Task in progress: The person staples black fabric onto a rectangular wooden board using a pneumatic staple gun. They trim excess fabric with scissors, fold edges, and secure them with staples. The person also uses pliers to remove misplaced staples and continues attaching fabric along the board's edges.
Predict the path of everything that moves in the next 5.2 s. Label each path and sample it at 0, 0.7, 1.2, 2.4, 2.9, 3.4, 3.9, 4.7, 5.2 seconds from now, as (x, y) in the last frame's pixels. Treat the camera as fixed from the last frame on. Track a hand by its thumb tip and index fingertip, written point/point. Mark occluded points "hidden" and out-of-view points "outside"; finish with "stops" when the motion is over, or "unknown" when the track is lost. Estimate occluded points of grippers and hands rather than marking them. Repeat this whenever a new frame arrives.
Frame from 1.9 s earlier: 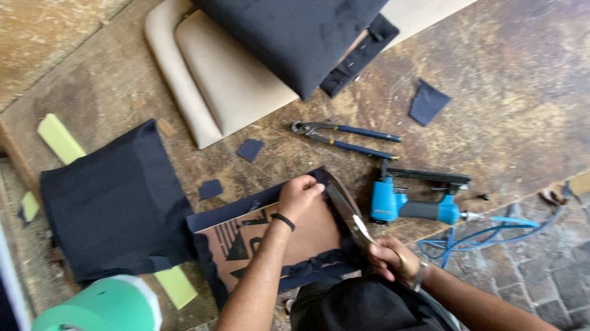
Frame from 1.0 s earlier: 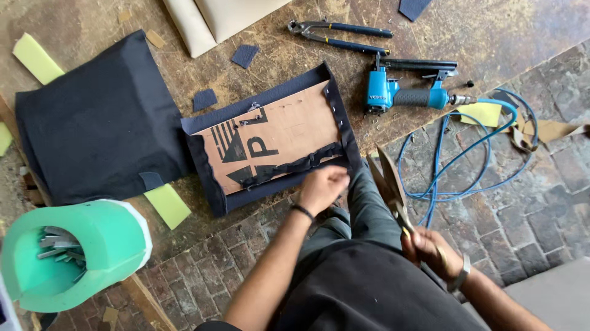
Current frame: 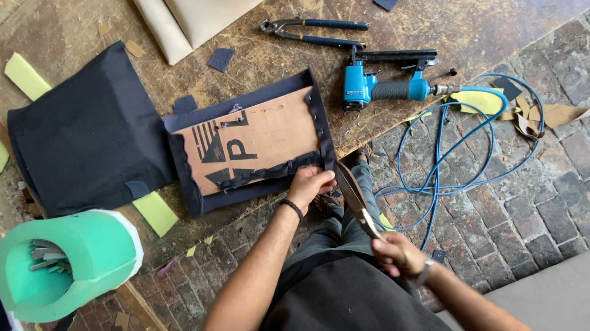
wooden board covered in black fabric: (251, 143) (238, 154) (234, 149) (233, 157) (231, 160) (233, 156) (237, 154) (236, 155) (246, 150)
brass-handled scissors: (365, 219) (345, 231) (337, 222) (313, 217) (314, 219) (309, 219) (296, 217) (279, 208) (267, 196)
left hand: (332, 173)/(333, 178) (304, 224)/(303, 227) (288, 234)/(286, 233) (262, 200)/(263, 204) (262, 203)/(263, 207) (262, 206)/(262, 209) (262, 211)/(260, 212) (253, 216)/(253, 228) (202, 196)/(199, 192)
right hand: (376, 242)/(388, 257) (369, 242)/(378, 252) (357, 237)/(374, 242) (334, 220)/(346, 232) (335, 224)/(349, 235) (327, 226)/(340, 234) (310, 222)/(325, 234) (295, 215)/(311, 222) (285, 203)/(300, 212)

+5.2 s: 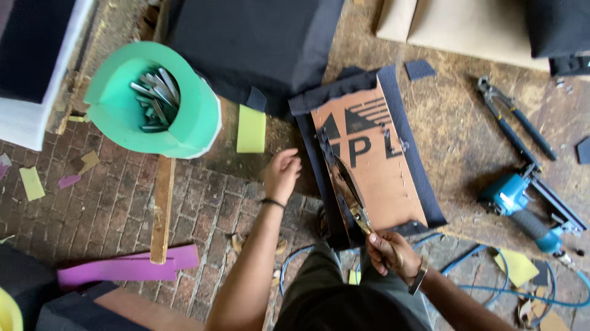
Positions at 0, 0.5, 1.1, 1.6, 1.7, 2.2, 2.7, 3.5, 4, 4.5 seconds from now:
wooden board covered in black fabric: (367, 158) (391, 185) (397, 191) (397, 189) (397, 189) (394, 192) (398, 194) (412, 186) (424, 127) (412, 173)
brass-handled scissors: (358, 213) (358, 200) (360, 191) (364, 195) (371, 194) (359, 135) (353, 138) (386, 83) (377, 79) (377, 79)
small dark fabric scrap: hidden hidden hidden hidden hidden (316, 138) (316, 141) (276, 137) stops
left hand: (296, 159)/(293, 151) (323, 136)/(323, 138) (323, 154)/(319, 162) (319, 156)/(321, 155) (321, 159)/(318, 155) (318, 137)/(313, 137) (315, 141)/(311, 139) (336, 149)/(322, 141) (444, 106)/(436, 55) (467, 106)/(475, 93)
right hand: (372, 235)/(374, 251) (372, 224)/(377, 242) (378, 207)/(385, 228) (374, 213)/(385, 227) (384, 217)/(396, 228) (381, 147)/(386, 125) (369, 157)/(365, 129) (419, 122)/(419, 98) (459, 122)/(436, 141) (483, 131)/(502, 114)

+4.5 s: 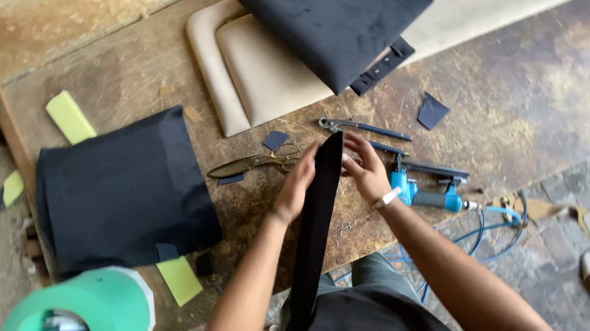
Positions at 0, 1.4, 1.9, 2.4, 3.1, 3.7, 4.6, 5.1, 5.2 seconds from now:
wooden board covered in black fabric: (318, 225) (299, 212) (307, 214) (305, 214) (345, 213) (391, 167) (410, 167) (407, 165) (404, 164)
blue pneumatic staple gun: (424, 190) (424, 190) (407, 171) (365, 148) (427, 190) (451, 180) stops
left hand: (310, 164)/(316, 140) (314, 136)/(316, 126) (328, 138)/(321, 125) (329, 145)/(323, 129) (358, 184)/(351, 153) (366, 184)/(360, 157) (348, 226)/(341, 198) (343, 219)/(340, 213) (341, 215)/(339, 210)
right hand: (343, 158)/(348, 135) (358, 159)/(361, 158) (397, 186)/(409, 165) (360, 161)/(365, 145) (430, 216)/(435, 180) (409, 215)/(404, 184) (360, 235)/(350, 211) (348, 218)/(346, 215) (348, 220)/(346, 217)

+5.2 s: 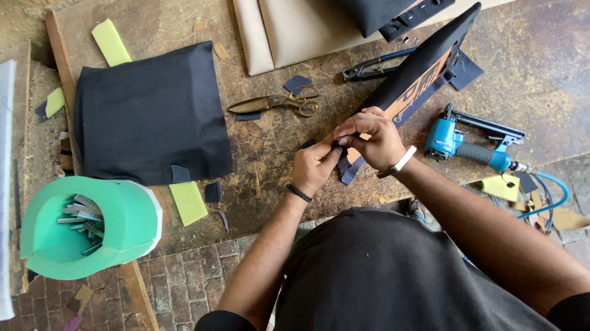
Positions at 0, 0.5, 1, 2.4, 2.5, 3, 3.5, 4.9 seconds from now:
wooden board covered in black fabric: (406, 94) (407, 97) (397, 99) (400, 93) (398, 95) (385, 150) (377, 146) (387, 140)
blue pneumatic staple gun: (466, 143) (466, 143) (466, 143) (368, 175) (379, 172) (441, 153) (437, 134) (447, 136)
left hand: (338, 152)/(338, 149) (331, 143)/(331, 123) (346, 151)/(337, 119) (333, 156)/(335, 115) (337, 156)/(332, 120) (380, 124)/(388, 106) (410, 102)/(419, 58) (389, 129)/(401, 86)
right hand: (342, 143)/(339, 139) (350, 164)/(346, 158) (405, 155)/(410, 139) (365, 191)/(372, 191) (376, 190)/(385, 191) (435, 166)/(440, 151) (438, 154)/(443, 129) (444, 157)/(445, 133)

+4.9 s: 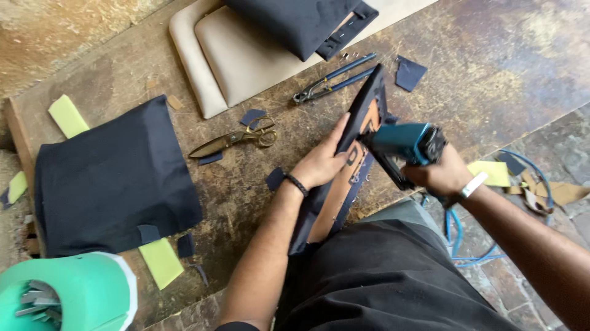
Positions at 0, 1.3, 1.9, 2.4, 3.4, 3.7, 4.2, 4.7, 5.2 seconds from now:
wooden board covered in black fabric: (346, 165) (343, 167) (348, 166) (337, 162) (326, 163) (331, 157) (336, 155) (326, 137) (332, 193)
blue pneumatic staple gun: (404, 147) (376, 185) (365, 198) (346, 220) (333, 231) (393, 163) (419, 133) (438, 143) (438, 143)
left hand: (345, 154)/(344, 111) (324, 193)/(320, 151) (327, 204)/(318, 148) (300, 222)/(292, 184) (265, 207)/(288, 187) (292, 229)/(288, 189) (274, 214)/(281, 194) (257, 167)/(187, 127) (336, 229)/(308, 178)
right hand: (404, 170)/(399, 147) (378, 209)/(382, 199) (365, 220)/(373, 211) (357, 244)/(366, 237) (347, 248)/(342, 235) (389, 184)/(408, 174) (405, 147)/(409, 118) (354, 137)/(351, 133) (364, 137)/(381, 106)

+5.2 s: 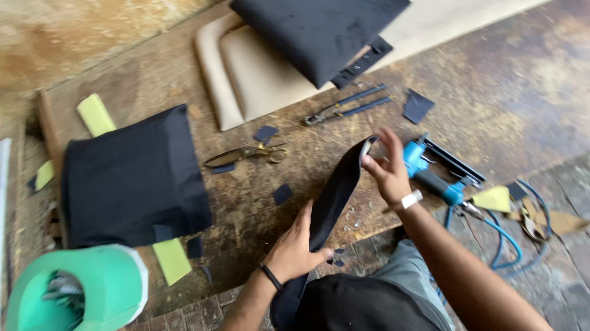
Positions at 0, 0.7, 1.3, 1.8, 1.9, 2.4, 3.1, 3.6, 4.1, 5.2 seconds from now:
wooden board covered in black fabric: (332, 211) (324, 220) (321, 219) (306, 216) (312, 213) (316, 213) (313, 215) (349, 163) (351, 167) (357, 146)
blue pneumatic staple gun: (433, 172) (433, 172) (433, 172) (433, 172) (433, 172) (422, 157) (372, 159) (436, 171) (430, 180) (430, 180)
left hand: (332, 246)/(311, 196) (361, 149)/(365, 153) (362, 151)/(364, 151) (337, 148)/(333, 145) (338, 148)/(333, 144) (342, 152)/(337, 143) (338, 155)/(334, 145) (372, 160)/(362, 110) (297, 246)/(301, 200) (306, 200)/(305, 183)
right hand: (367, 161)/(385, 133) (363, 163)/(373, 154) (368, 158)/(364, 171) (344, 149)/(337, 156) (370, 159)/(372, 153) (414, 178)/(419, 161) (374, 183)/(378, 178) (423, 191)/(431, 161) (326, 215)/(298, 201) (315, 207)/(304, 201)

